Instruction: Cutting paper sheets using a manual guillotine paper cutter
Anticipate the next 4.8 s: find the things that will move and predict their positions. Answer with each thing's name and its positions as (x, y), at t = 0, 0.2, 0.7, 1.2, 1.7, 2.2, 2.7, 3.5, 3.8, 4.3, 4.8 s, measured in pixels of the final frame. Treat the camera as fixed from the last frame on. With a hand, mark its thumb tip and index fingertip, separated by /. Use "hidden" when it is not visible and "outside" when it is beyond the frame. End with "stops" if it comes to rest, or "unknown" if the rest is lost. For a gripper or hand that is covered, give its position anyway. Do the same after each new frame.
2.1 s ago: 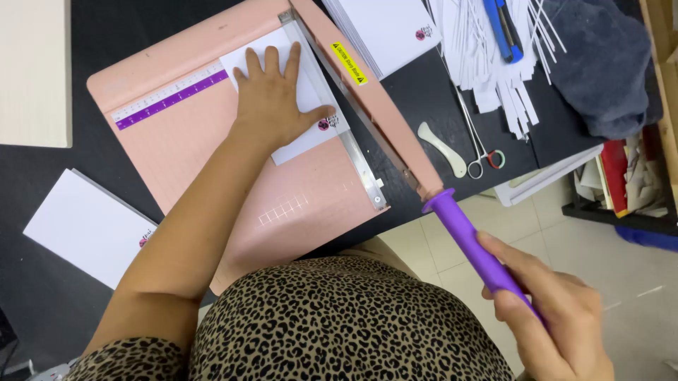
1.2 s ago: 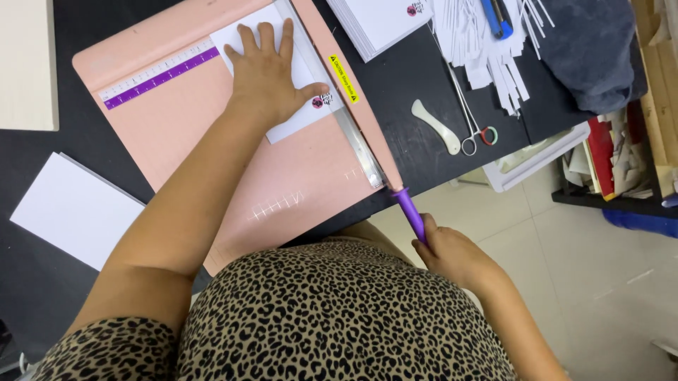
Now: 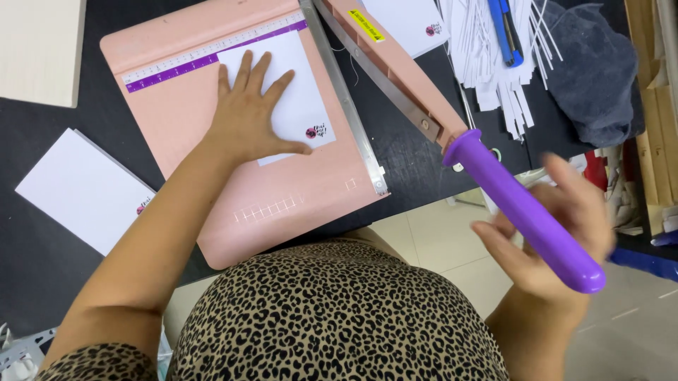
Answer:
pink cutter blade arm with purple handle: (445, 125) (417, 142) (417, 142) (417, 142) (417, 142) (417, 142) (417, 142) (436, 142) (465, 100) (467, 88) (460, 96)
white card with pink logo: (276, 97) (275, 97) (270, 100) (254, 110) (218, 132) (152, 166) (83, 202) stops
white card with pink logo: (405, 19) (405, 19) (405, 19) (386, 11) (393, 5) (396, 69) (297, 135) (297, 114) (302, 77) (291, 65) (303, 45)
left hand: (309, 153)/(291, 72) (307, 155)/(280, 71) (275, 119)/(223, 37) (265, 123)/(206, 62) (171, 96)/(165, 82) unknown
right hand: (476, 221)/(549, 160) (457, 145)/(443, 97) (395, 49)/(431, 36) (393, 51)/(449, 21) (428, 39)/(453, 19) (449, 108)/(452, 103) (371, 166)/(367, 155) (488, 254)/(508, 207) (587, 239)/(521, 220) (570, 206)/(586, 195) (567, 216)/(525, 228)

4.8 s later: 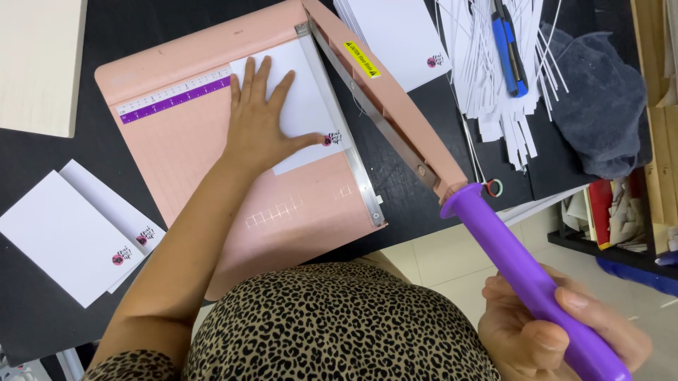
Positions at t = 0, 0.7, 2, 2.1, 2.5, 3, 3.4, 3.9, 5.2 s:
pink cutter blade arm with purple handle: (446, 173) (453, 175) (442, 198) (441, 201) (451, 202) (424, 201) (395, 184) (400, 183) (438, 179)
white card with pink logo: (288, 106) (296, 104) (297, 103) (299, 104) (299, 105) (297, 107) (299, 108) (298, 107) (213, 227)
left hand: (325, 141)/(291, 72) (326, 141)/(294, 69) (346, 124)/(305, 49) (345, 126)/(310, 53) (342, 126)/(304, 57) (342, 119)/(315, 56) (345, 120)/(315, 55) (347, 127)/(314, 56) (178, 275)/(197, 239)
right hand: (554, 308)/(514, 299) (537, 302)/(546, 283) (513, 337)/(503, 295) (504, 333)/(493, 282) (535, 331)/(524, 273) (485, 321)/(481, 262) (425, 289)/(435, 288) (428, 285)/(437, 287) (400, 92)/(408, 54)

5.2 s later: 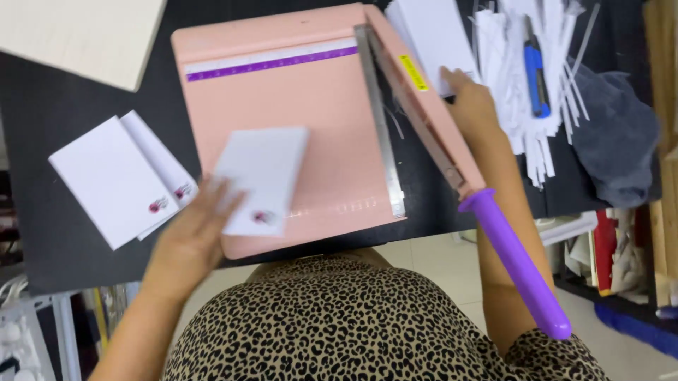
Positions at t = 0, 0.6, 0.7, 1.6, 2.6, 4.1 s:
pink cutter blade arm with purple handle: (462, 169) (462, 169) (462, 169) (471, 166) (486, 154) (487, 148)
white card with pink logo: (260, 181) (121, 175) stops
white card with pink logo: (436, 40) (444, 144) (409, 162) (334, 93) (331, 87) (332, 84)
left hand: (212, 229)/(238, 195) (189, 204)/(168, 178) (253, 191)/(238, 155) (333, 105)/(310, 68) (334, 103)/(304, 63) (334, 100)/(305, 60)
right hand: (432, 100)/(443, 68) (459, 200)/(453, 181) (421, 219)/(413, 201) (524, 280)/(556, 261) (578, 314)/(594, 290) (564, 286)/(583, 268)

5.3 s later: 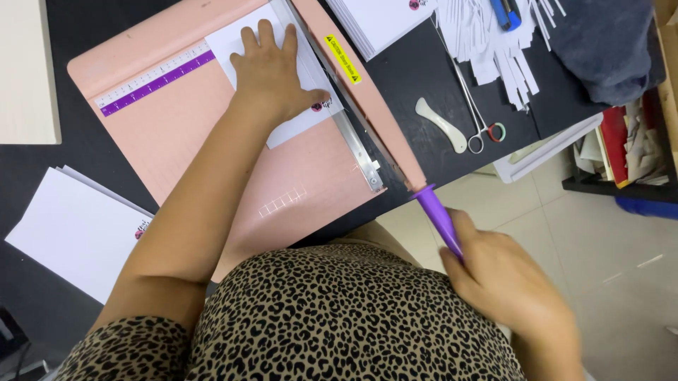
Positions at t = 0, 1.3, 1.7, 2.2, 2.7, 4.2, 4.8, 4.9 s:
pink cutter blade arm with purple handle: (396, 145) (381, 145) (383, 148) (390, 144) (390, 144) (390, 144) (414, 124) (418, 104)
white card with pink logo: (274, 76) (271, 71) (266, 71) (261, 75) (246, 84) (78, 233) stops
white card with pink logo: (386, 13) (386, 13) (386, 13) (386, 13) (386, 13) (227, 76) (263, 73) (267, 71)
left hand: (331, 97)/(288, 26) (335, 109)/(286, 31) (329, 106)/(283, 28) (298, 151)/(273, 89) (254, 141)/(250, 127) (223, 103)/(185, 65) (292, 100)/(264, 50) (299, 100)/(266, 46)
right hand: (444, 255)/(447, 245) (417, 218)/(422, 241) (426, 225)/(397, 207) (372, 56)/outside (373, 39)/outside (433, 103)/(433, 52) (495, 239)/(488, 206) (561, 271)/(537, 199)

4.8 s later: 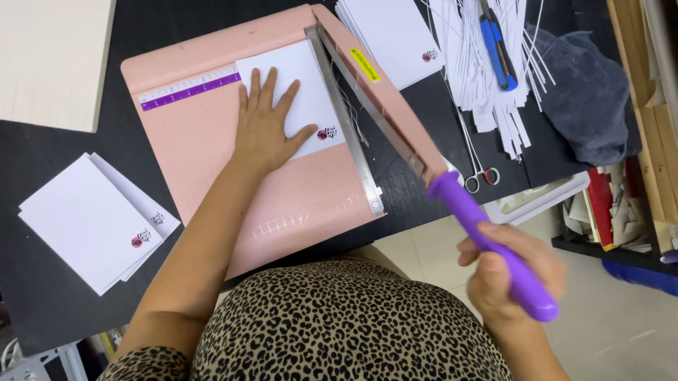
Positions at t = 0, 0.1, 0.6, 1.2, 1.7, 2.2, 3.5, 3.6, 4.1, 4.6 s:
pink cutter blade arm with purple handle: (427, 156) (434, 137) (438, 128) (438, 129) (433, 135) (391, 175) (390, 162) stops
white card with pink logo: (290, 101) (294, 99) (300, 95) (301, 95) (302, 95) (300, 99) (287, 105) (274, 111) (81, 182) (88, 225)
white card with pink logo: (393, 32) (393, 32) (393, 32) (393, 32) (393, 32) (393, 32) (393, 32) (393, 32) (423, 18) (377, 118)
left hand: (316, 126)/(297, 81) (322, 127)/(300, 79) (332, 132)/(306, 76) (333, 130)/(307, 75) (341, 116)/(309, 61) (348, 124)/(317, 55) (277, 163)/(279, 150) (263, 168)/(263, 157) (106, 241)/(106, 239) (246, 201)/(230, 175)
right hand: (491, 262)/(486, 234) (549, 286)/(529, 229) (573, 277)/(536, 232) (567, 278)/(532, 232) (567, 293)/(516, 241) (416, 273)/(413, 265) (387, 85)/(404, 28) (388, 84)/(404, 34) (455, 66)/(453, 43) (376, 175)/(369, 160)

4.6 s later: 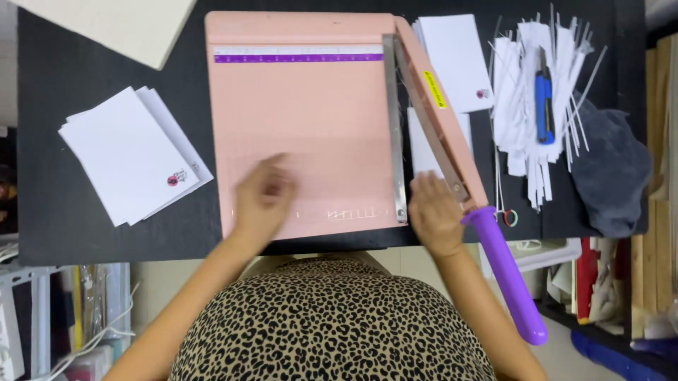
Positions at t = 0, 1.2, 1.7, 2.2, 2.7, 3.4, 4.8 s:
pink cutter blade arm with purple handle: (467, 180) (512, 180) (551, 152) (550, 158) (537, 167) (547, 164) (449, 204)
white card with pink logo: (438, 146) (365, 108) (368, 106) (368, 107) stops
left hand: (293, 184)/(286, 156) (362, 105)/(343, 67) (370, 110)/(345, 68) (370, 109)/(344, 69) (373, 107)/(358, 74) (384, 121)/(381, 88) (402, 132)/(393, 78)
right hand: (413, 197)/(412, 182) (527, 315)/(541, 291) (585, 308)/(569, 287) (579, 311)/(565, 287) (568, 312)/(558, 288) (583, 329)/(558, 287) (445, 304)/(439, 293)

